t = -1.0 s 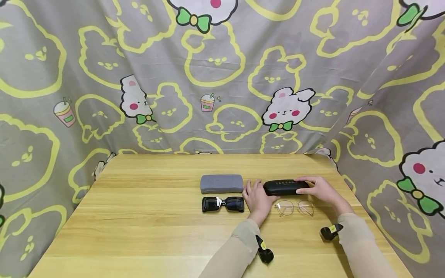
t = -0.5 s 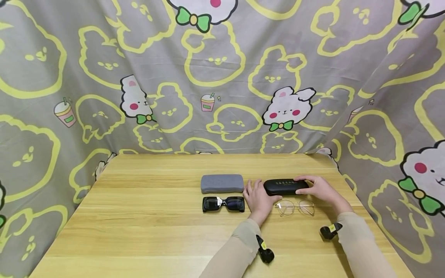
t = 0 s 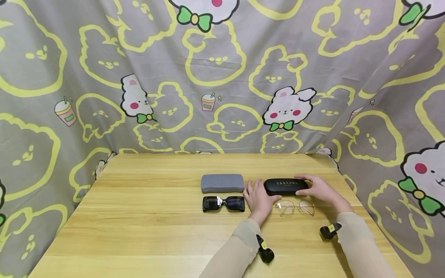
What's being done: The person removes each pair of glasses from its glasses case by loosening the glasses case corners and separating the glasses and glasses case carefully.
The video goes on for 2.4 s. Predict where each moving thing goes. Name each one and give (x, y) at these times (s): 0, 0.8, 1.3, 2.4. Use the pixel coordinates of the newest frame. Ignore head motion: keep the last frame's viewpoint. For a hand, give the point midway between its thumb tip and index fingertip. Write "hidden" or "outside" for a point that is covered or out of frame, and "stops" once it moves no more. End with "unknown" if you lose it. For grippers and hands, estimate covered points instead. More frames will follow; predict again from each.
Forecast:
left hand: (276, 189) (275, 187) (275, 182) (265, 169)
right hand: (297, 185) (300, 180) (301, 176) unknown

